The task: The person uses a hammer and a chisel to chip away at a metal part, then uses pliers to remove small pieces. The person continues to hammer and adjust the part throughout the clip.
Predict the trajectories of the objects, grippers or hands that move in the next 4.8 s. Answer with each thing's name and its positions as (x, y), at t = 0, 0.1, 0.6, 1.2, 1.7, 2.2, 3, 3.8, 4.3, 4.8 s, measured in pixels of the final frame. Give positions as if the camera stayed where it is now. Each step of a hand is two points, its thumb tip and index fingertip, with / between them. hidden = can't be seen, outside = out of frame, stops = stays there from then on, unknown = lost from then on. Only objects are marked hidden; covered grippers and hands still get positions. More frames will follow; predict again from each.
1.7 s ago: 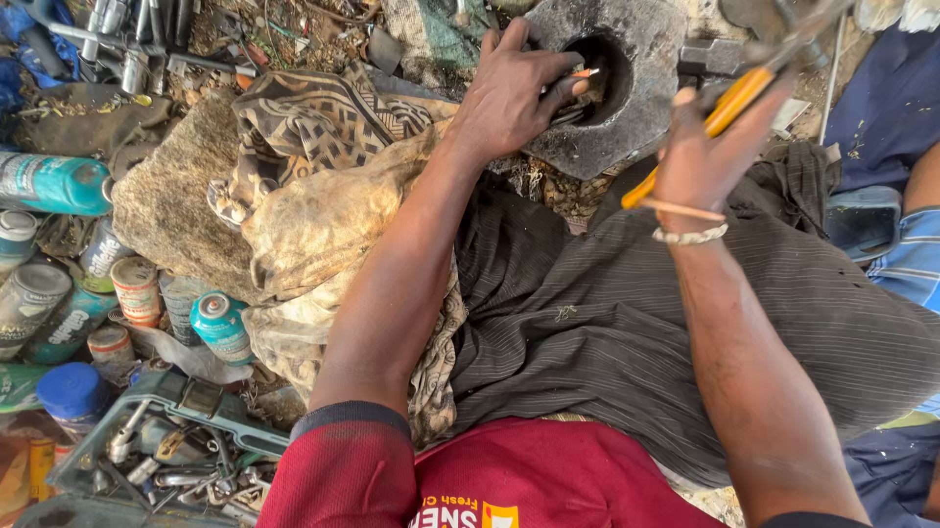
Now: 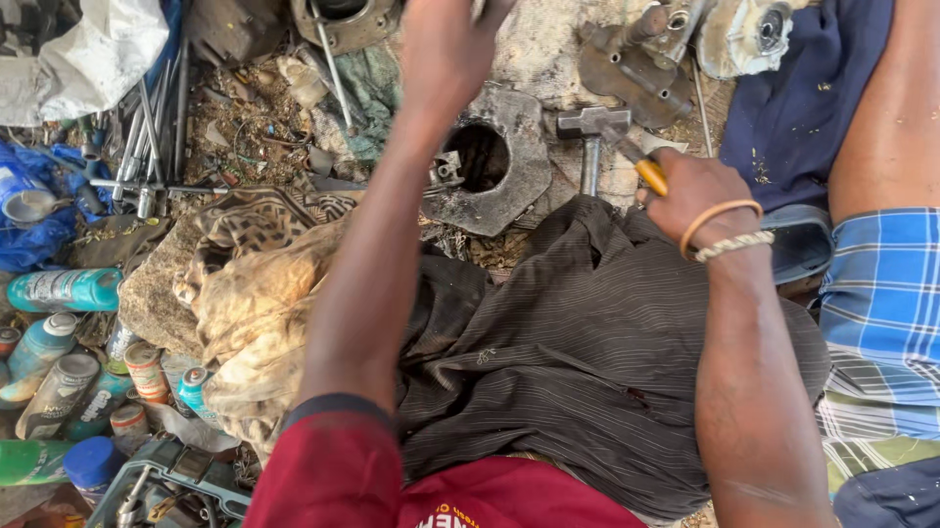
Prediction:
yellow-handled pliers: (640, 163) (634, 170) (599, 158) (624, 167) stops
small metal rocker assembly: (444, 170) (444, 170) (412, 171) (418, 156) (434, 151) (457, 130) (411, 131) (397, 138) (388, 149) (391, 153)
right hand: (643, 193)/(664, 176) (635, 195)/(656, 180) (602, 171)/(619, 142) (440, 206)/(476, 135) (439, 176)/(467, 110) (485, 132)/(496, 112) (447, 142)/(468, 94) (422, 170)/(469, 113) (412, 172)/(462, 127) (427, 160)/(466, 138)

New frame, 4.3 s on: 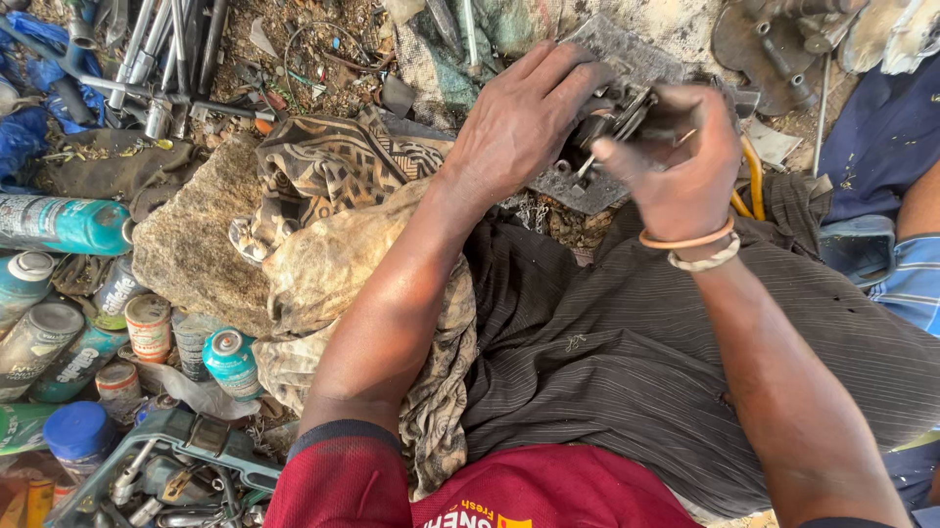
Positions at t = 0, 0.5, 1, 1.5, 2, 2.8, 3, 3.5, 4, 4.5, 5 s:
small metal rocker assembly: (614, 123) (616, 129) (624, 124) outside (611, 121) (738, 220) (721, 226) (638, 234) hidden hidden hidden
left hand: (597, 112)/(607, 72) (623, 102)/(628, 66) (609, 89)/(623, 55) (537, 28)/outside (597, 90)/(610, 45) outside (171, 4)/outside (416, 22)/outside (414, 14)/outside (282, 184)/(254, 142) (434, 190)/(429, 186)
right hand: (600, 148)/(660, 100) (629, 137)/(656, 113) (617, 150)/(681, 110) outside (668, 140)/(603, 94) (838, 189)/(741, 170) (791, 236)/(725, 166) (685, 239)/(642, 183) unknown

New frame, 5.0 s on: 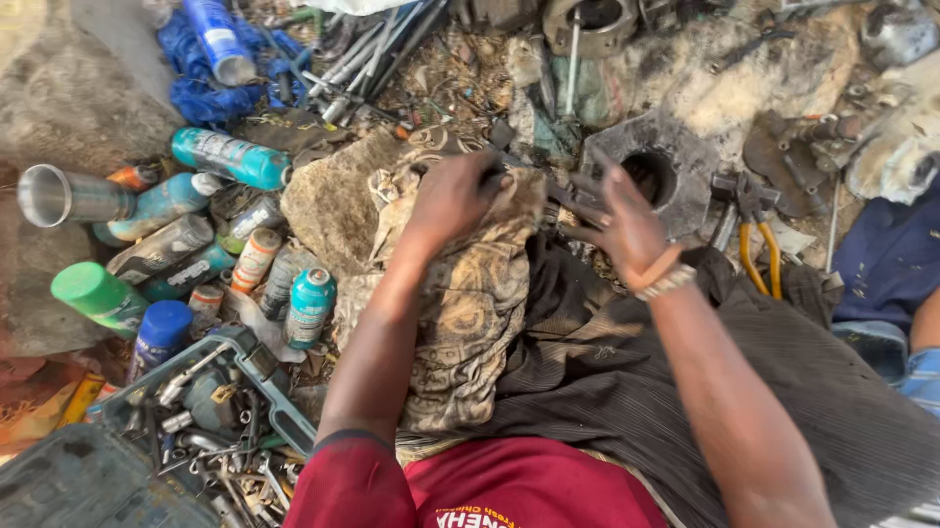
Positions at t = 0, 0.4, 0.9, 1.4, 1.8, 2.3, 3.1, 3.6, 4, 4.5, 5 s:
box-shaped metal engine housing: (495, 10) (495, 10) (495, 10) outside (562, 78) (649, 197) (636, 187) (612, 183) (644, 188) (645, 198) (644, 200)
left hand: (498, 178)/(494, 179) (469, 131)/(459, 112) outside outside outside (602, 117)/(611, 106) (631, 215)/(634, 188) (604, 188)/(601, 166) (610, 204)/(621, 168) (608, 208)/(620, 174) (617, 191)/(609, 166)
right hand: (609, 166)/(590, 152) (503, 193)/(496, 172) (505, 140)/(531, 110) (540, 7)/outside (582, 80)/(585, 70) (698, 194)/(688, 191) (796, 195)/(817, 167) (765, 197)/(786, 175) (686, 212)/(726, 169) (657, 232)/(698, 163) (798, 200)/(828, 192)

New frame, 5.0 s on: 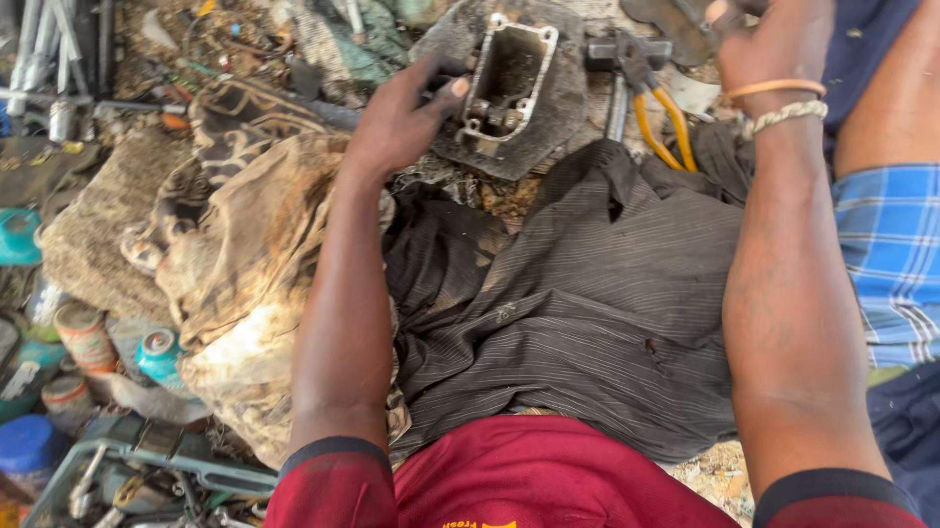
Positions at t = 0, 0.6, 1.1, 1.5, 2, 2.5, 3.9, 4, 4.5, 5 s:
yellow-handled pliers: (652, 106) (633, 102) (680, 73) (597, 83) (594, 73) (587, 72) (563, 78) (558, 78) (563, 75) (577, 52)
box-shaped metal engine housing: (505, 81) (514, 88) (518, 89) (522, 94) (520, 89) (520, 87) (504, 98) (503, 98) (510, 96) (501, 79)
left hand: (460, 93)/(442, 54) (473, 133)/(462, 66) (474, 145)/(484, 83) (481, 136)/(475, 78) (486, 122)/(455, 84) (487, 110)/(458, 88) (486, 157)/(457, 104) (485, 156)/(458, 104) (487, 152)/(459, 109) (489, 157)/(458, 90)
right hand: (687, 20)/outside (628, 139)/(658, 98) (644, 98)/(667, 77) (556, 81)/(583, 62) (555, 75)/(581, 58) (551, 68)/(574, 56) (529, 88)/(552, 67) (529, 91)/(551, 68) (543, 73)/(556, 68) (535, 69)/(568, 48)

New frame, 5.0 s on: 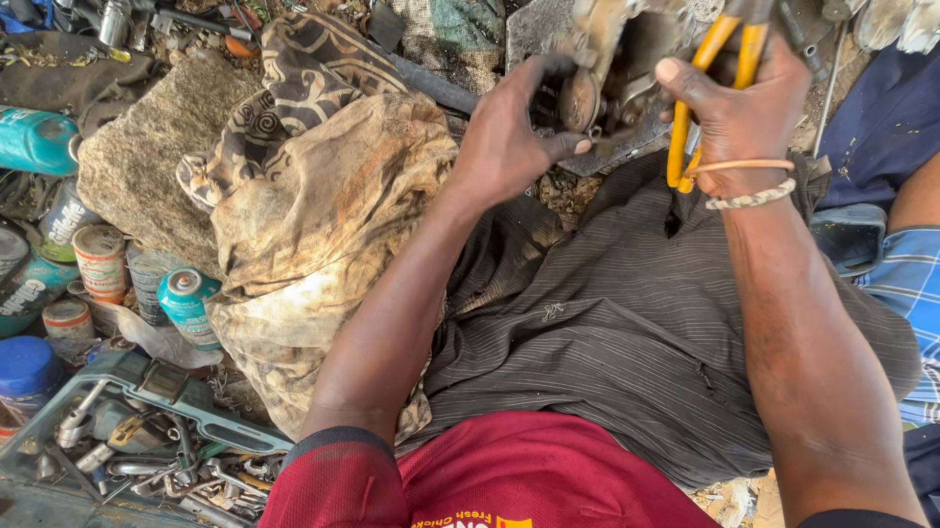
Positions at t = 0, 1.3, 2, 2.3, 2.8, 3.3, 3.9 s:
yellow-handled pliers: (730, 56) (798, 62) (684, 72) (702, 77) (694, 127) (686, 117) (699, 119)
box-shaped metal engine housing: (617, 66) (635, 42) (605, 47) (618, 59) (602, 54) (599, 38) (604, 42)
left hand: (582, 148)/(564, 68) (602, 158)/(561, 26) (564, 115)/(528, 84) (614, 69)/outside (610, 80)/outside (610, 116)/outside (605, 119)/outside
right hand: (664, 63)/(704, 47) (707, 67)/(766, 51) (624, 107)/(675, 89) (650, 109)/(688, 96) (685, 154)/(707, 100) (684, 141)/(701, 96) (682, 133)/(708, 90)

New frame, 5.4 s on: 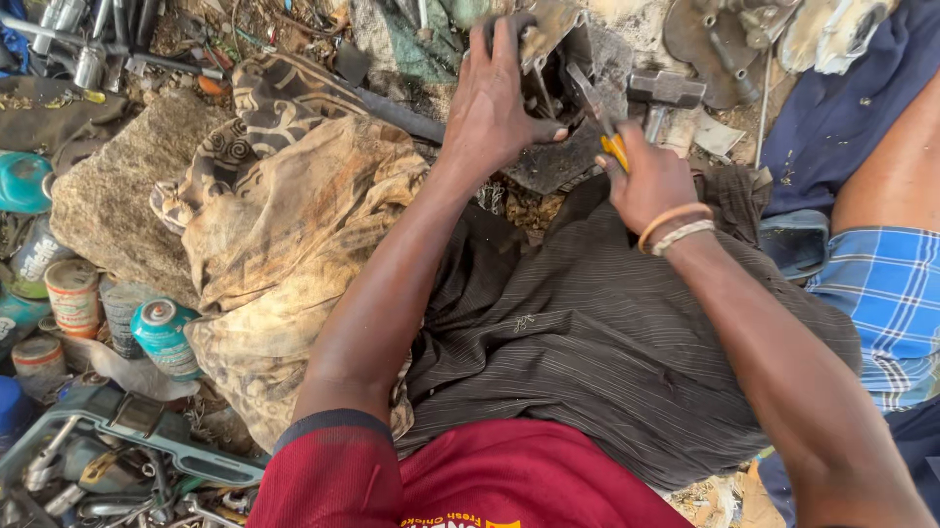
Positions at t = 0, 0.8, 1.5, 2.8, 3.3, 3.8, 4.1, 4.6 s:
yellow-handled pliers: (609, 136) (646, 149) (651, 142) (727, 192) (727, 192) (727, 192) hidden hidden
box-shaped metal engine housing: (546, 62) (552, 74) (556, 70) (579, 60) (585, 64) (574, 79) (556, 103) (596, 137)
thin orange-tinted chisel: hidden hidden hidden hidden hidden (776, 15) (767, 139) (694, 252)
left hand: (562, 139)/(528, 25) (563, 130)/(531, 19) (565, 127)/(535, 27) (591, 105)/(559, 22) (584, 48)/(560, 23) (592, 100)/(557, 23) (564, 88)/(533, 41) (572, 119)/(546, 82)
right hand: (612, 161)/(630, 122) (635, 146)/(648, 124) (651, 158)/(663, 132) unknown

